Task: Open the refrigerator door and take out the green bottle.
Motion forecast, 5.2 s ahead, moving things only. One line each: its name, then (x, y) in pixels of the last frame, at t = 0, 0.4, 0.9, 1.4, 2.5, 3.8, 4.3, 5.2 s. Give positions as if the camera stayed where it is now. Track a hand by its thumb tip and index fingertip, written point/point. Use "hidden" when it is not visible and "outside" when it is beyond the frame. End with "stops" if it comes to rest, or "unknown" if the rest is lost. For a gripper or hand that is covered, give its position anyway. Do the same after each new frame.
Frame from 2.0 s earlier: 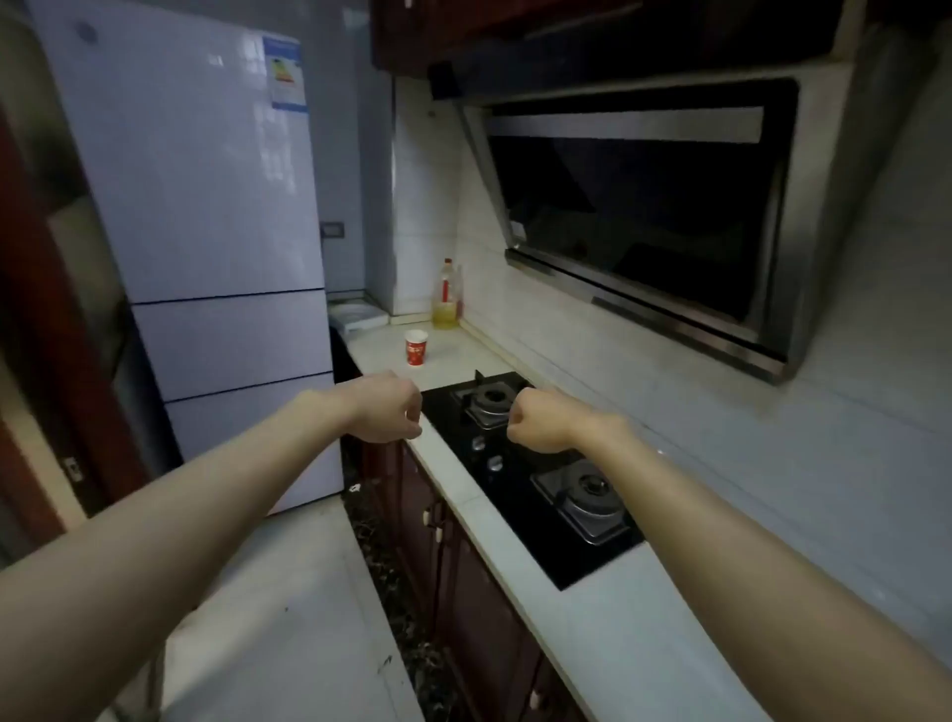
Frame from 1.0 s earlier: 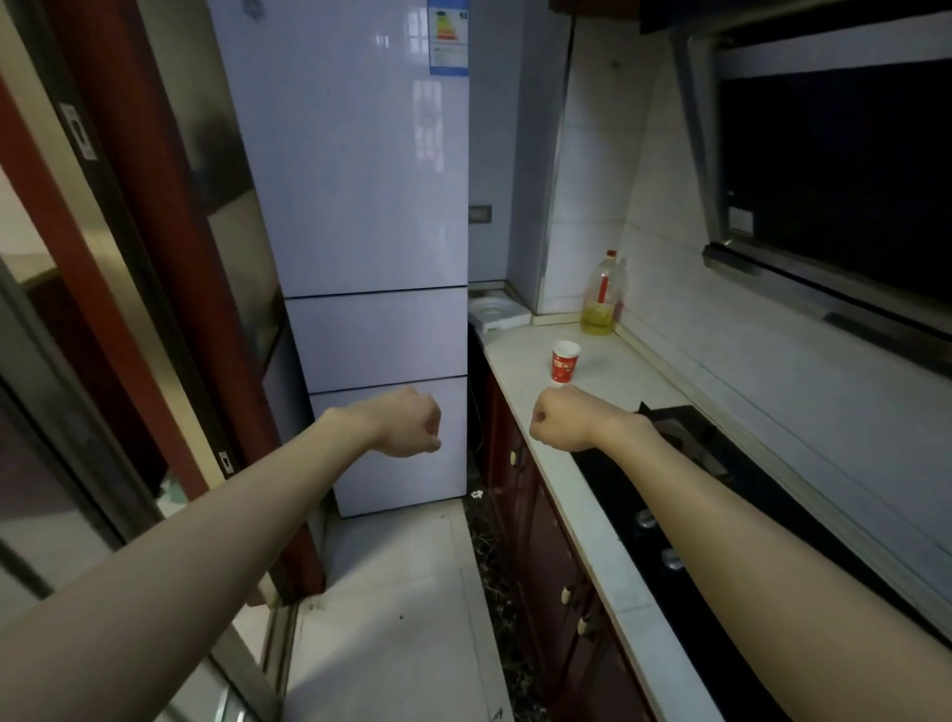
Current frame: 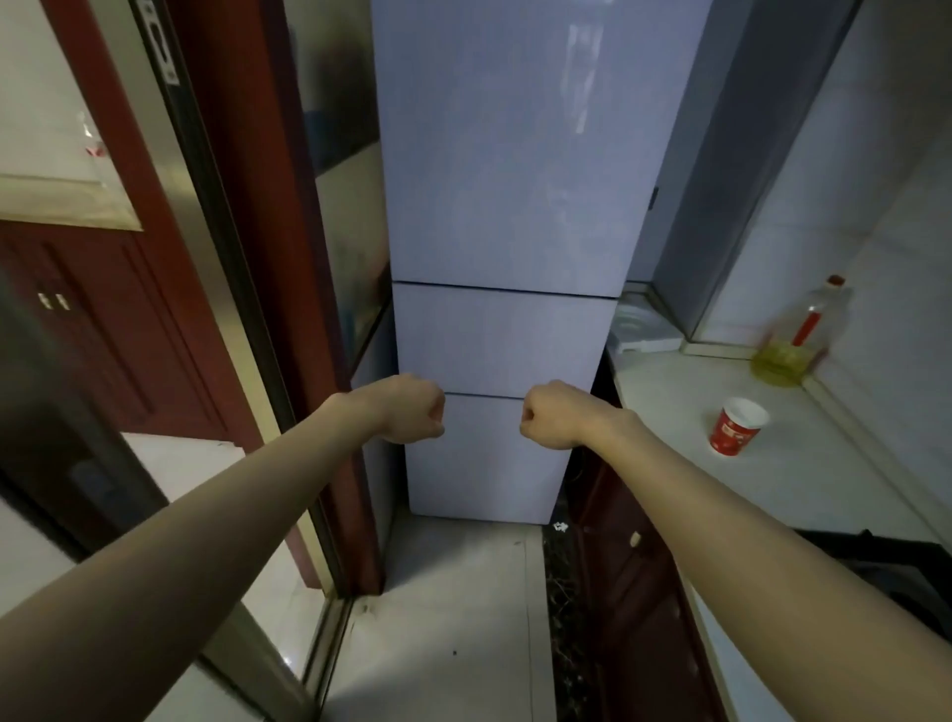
upper refrigerator door: (524, 127) (524, 127) (524, 127) (524, 127) (452, 112) (559, 139) (616, 156) (719, 169)
left hand: (442, 424)/(429, 426) (427, 349)/(414, 354) (423, 292)/(411, 300) (398, 269)/(390, 276) (385, 246)/(385, 234) (468, 334)/(470, 317) (523, 349)/(545, 346) (549, 285)/(557, 287)
right hand: (527, 421)/(535, 432) (496, 345)/(503, 352) (492, 282)/(499, 278) (429, 236)/(440, 237) (379, 192)/(388, 189) (449, 263)/(473, 268) (506, 255)/(514, 265) (579, 277)/(588, 278)

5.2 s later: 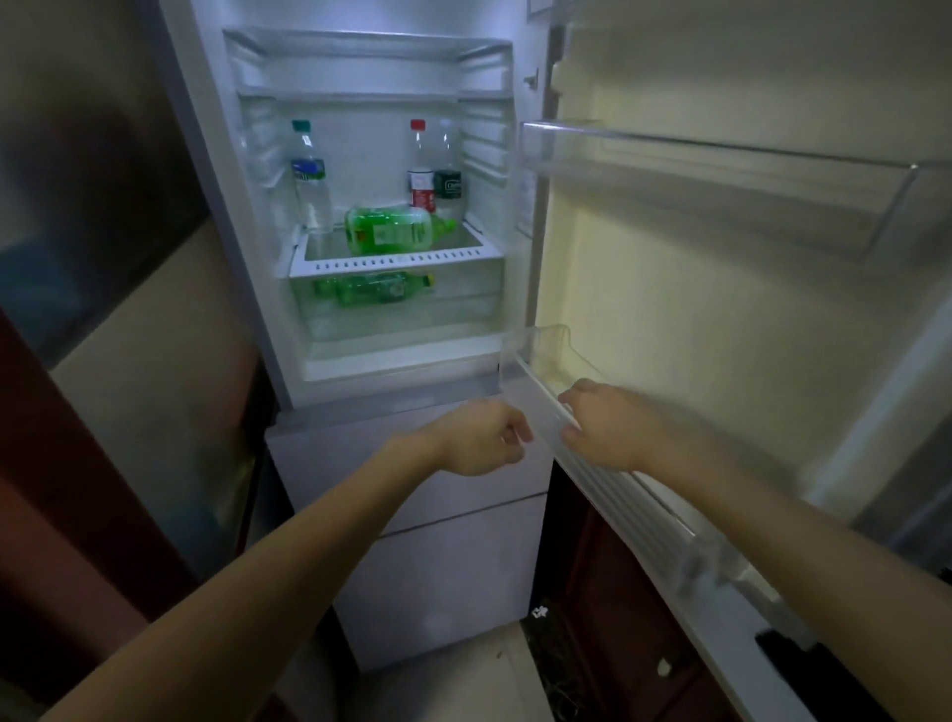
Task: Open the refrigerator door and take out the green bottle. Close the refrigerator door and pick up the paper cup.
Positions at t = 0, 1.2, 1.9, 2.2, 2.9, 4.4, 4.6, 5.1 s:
upper refrigerator door: (744, 260) (547, 199) (547, 199) (547, 199) (547, 199) (547, 199) (547, 199) (784, 301)
large green drink bottle: (396, 229) (396, 229) (396, 229) (400, 228) (403, 222) (487, 435) (505, 497) (619, 619)
green bottle cap: (449, 228) (449, 228) (449, 228) (449, 223) (454, 201) (517, 329) (537, 373) (636, 459)
left hand: (523, 445)/(530, 435) (412, 267)/(414, 269) (416, 248)/(414, 203) (420, 249)/(413, 205) (427, 243)/(409, 198) (528, 432)/(493, 405) (544, 492)/(523, 474) (691, 627)/(601, 553)
right hand: (561, 421)/(566, 410) (450, 276)/(463, 279) (445, 240)/(459, 238) (442, 241)/(452, 237) (458, 248)/(469, 245) (595, 410)/(601, 401) (648, 465)/(649, 428) (737, 561)/(730, 479)

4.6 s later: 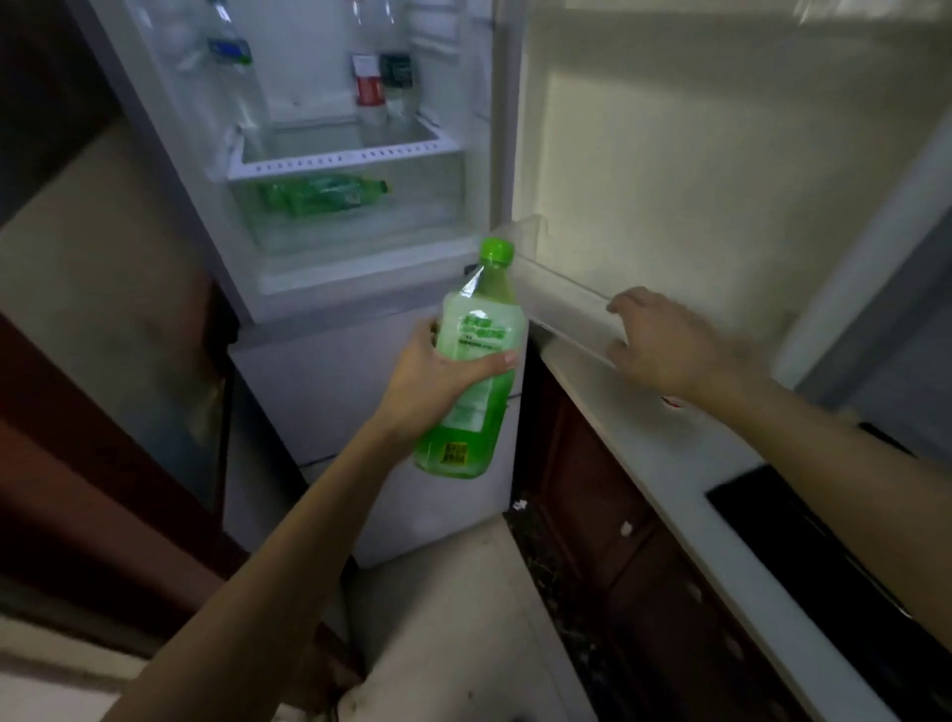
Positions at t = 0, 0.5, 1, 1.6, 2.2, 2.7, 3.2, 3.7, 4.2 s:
upper refrigerator door: (714, 164) (758, 164) (787, 162) (653, 160) (401, 119) (329, 102) (339, 90) (358, 123) (556, 233)
large green drink bottle: (470, 372) (597, 476) (722, 531) (553, 570) (205, 568) (202, 471) (270, 335) (323, 298) (420, 300)
green bottle cap: (497, 252) (613, 333) (715, 360) (535, 393) (156, 410) (163, 340) (231, 230) (298, 210) (429, 233)
left hand: (508, 365)/(488, 353) (641, 460)/(564, 417) (723, 493)/(638, 458) (567, 517)/(481, 473) (276, 524)/(193, 477) (265, 439)/(192, 415) (306, 319)/(251, 327) (352, 292)/(308, 293) (450, 313)/(428, 298)
right hand: (609, 339)/(611, 306) (688, 413)/(685, 342) (905, 402)/(897, 363) (726, 393)/(672, 330) (346, 344)/(242, 295) (274, 300)/(193, 236) (337, 245)/(315, 224) (362, 244)/(344, 225) (507, 295)/(501, 292)

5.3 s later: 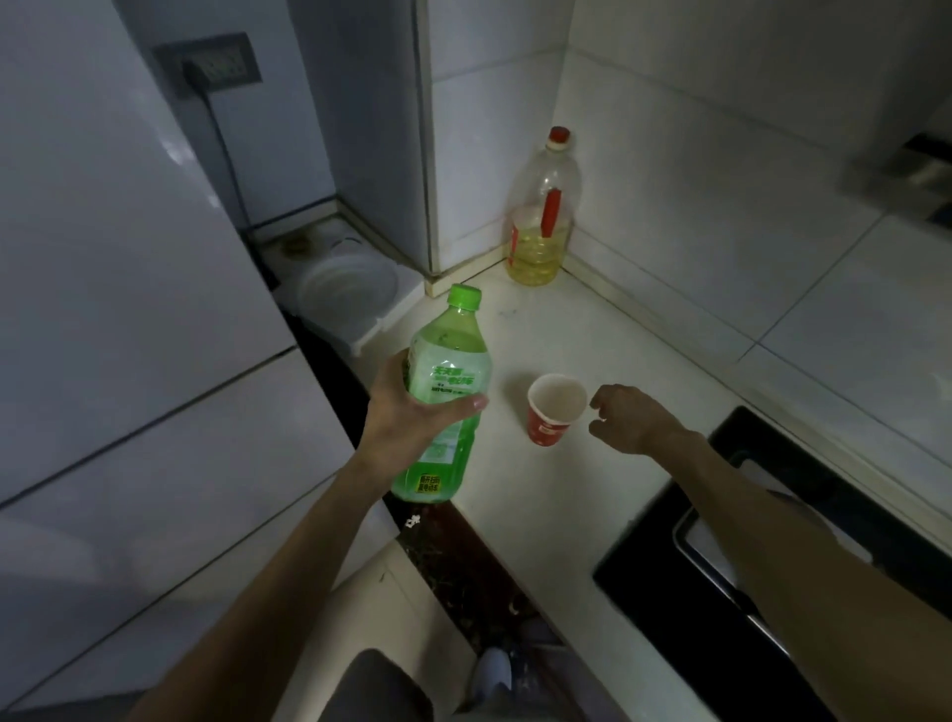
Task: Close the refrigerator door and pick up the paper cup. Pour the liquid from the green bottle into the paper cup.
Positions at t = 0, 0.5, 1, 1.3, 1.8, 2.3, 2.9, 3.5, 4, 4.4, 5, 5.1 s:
large green drink bottle: (443, 402) (472, 376) (474, 373) (488, 371) (625, 464) outside outside outside hidden hidden hidden hidden
red paper cup: (553, 409) (555, 405) (550, 397) (575, 400) (736, 533) outside hidden hidden hidden hidden hidden hidden
green bottle cap: (464, 298) (500, 302) (508, 308) (528, 310) (705, 411) outside hidden hidden hidden hidden hidden hidden
left hand: (483, 404)/(442, 371) (502, 378)/(468, 351) (500, 379)/(474, 345) (513, 379)/(490, 345) (655, 504)/(635, 424) outside unknown
right hand: (590, 422)/(594, 401) (544, 443)/(581, 414) (524, 416)/(563, 399) (549, 427)/(592, 402) (689, 537)/(759, 535) outside unknown

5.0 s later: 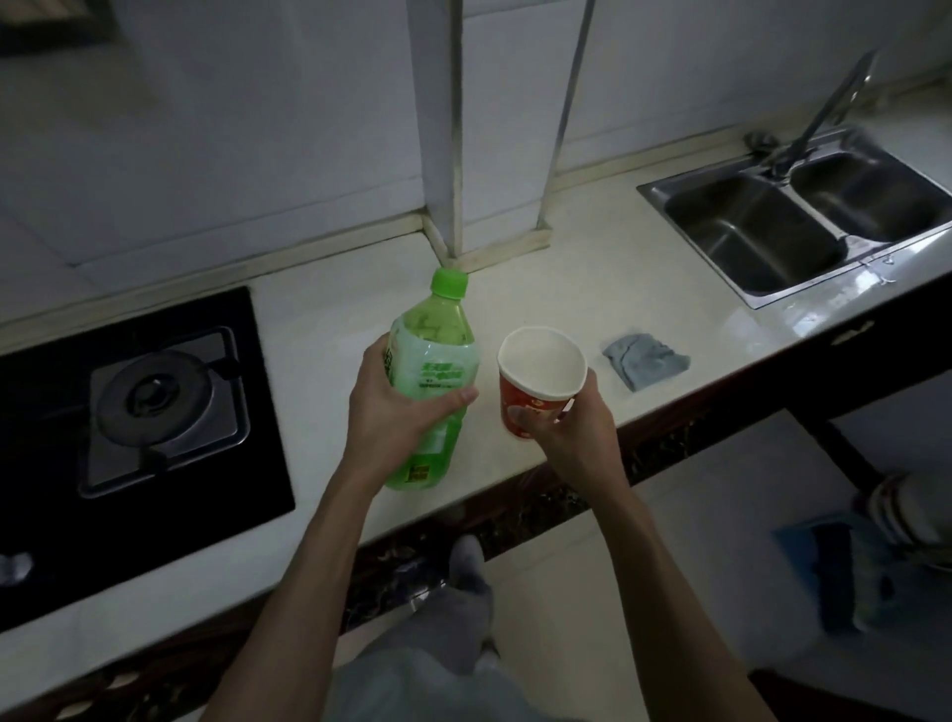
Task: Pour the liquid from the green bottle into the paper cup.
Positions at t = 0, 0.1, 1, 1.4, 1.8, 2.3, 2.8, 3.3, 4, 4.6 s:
large green drink bottle: (430, 387) (436, 371) (495, 297) (522, 290) (523, 279) (511, 259) (494, 299) (476, 243) (485, 232) (475, 234)
red paper cup: (538, 380) (535, 367) (530, 301) (528, 318) stops
green bottle cap: (449, 283) (452, 272) (482, 223) (494, 214) (494, 199) (525, 171) (487, 187) (472, 152) (489, 134) (513, 98)
left hand: (474, 393)/(410, 334) (478, 377)/(415, 324) (530, 293)/(464, 269) (558, 280)/(482, 268) (560, 268)/(482, 256) (553, 277)/(497, 223) (525, 321)/(460, 255) (520, 268)/(415, 236) (519, 269)/(437, 234) (508, 271)/(444, 195)
right hand: (515, 409)/(556, 358) (512, 398)/(551, 351) (512, 332)/(524, 303) (528, 353)/(526, 312) (576, 230)/(567, 228) (490, 162)/(548, 194) (459, 181)/(519, 185) (447, 130)/(506, 144) (464, 117)/(524, 135) (483, 83)/(549, 107)

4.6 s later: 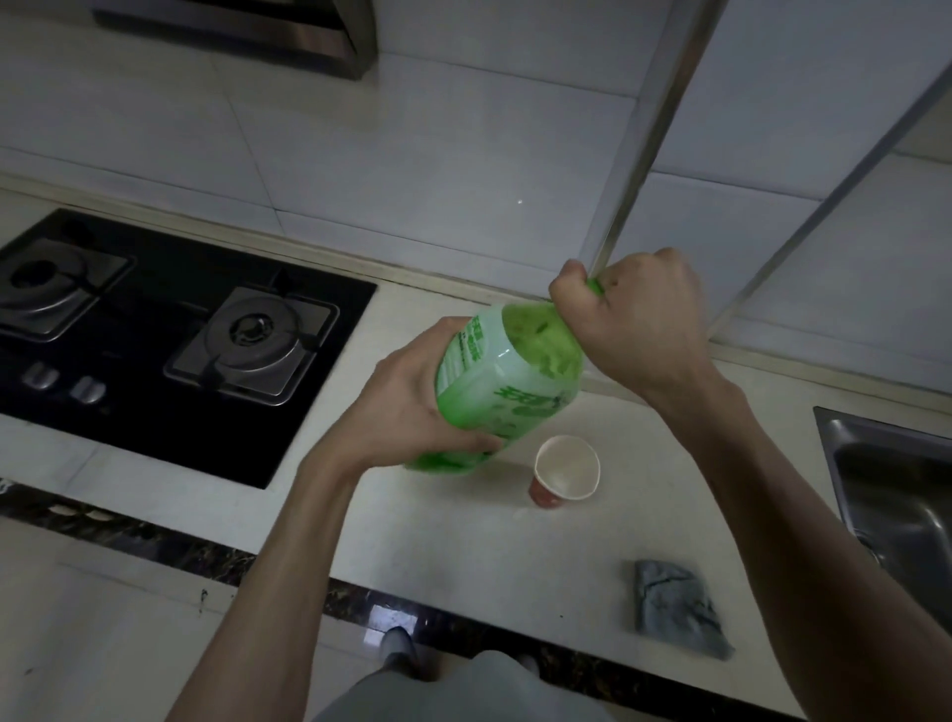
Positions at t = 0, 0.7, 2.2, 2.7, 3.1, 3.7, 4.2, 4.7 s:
large green drink bottle: (494, 387) (480, 424) (491, 432) (514, 434) (520, 437) (501, 463) (494, 482) (485, 485)
green bottle cap: (592, 289) (575, 325) (592, 345) (631, 357) (639, 366) (660, 454) (632, 489) (629, 497)
left hand: (502, 445)/(490, 333) (484, 488)/(484, 366) (494, 495)/(502, 374) (512, 497)/(528, 376) (515, 499)/(535, 379) (500, 511)/(519, 417) (495, 526)/(504, 444) (485, 527)/(497, 445)
right hand: (569, 258)/(626, 320) (566, 333)/(553, 301) (581, 346)/(568, 312) (623, 365)/(599, 297) (635, 384)/(616, 342) (652, 460)/(653, 441) (624, 492)/(627, 480) (625, 499)/(627, 487)

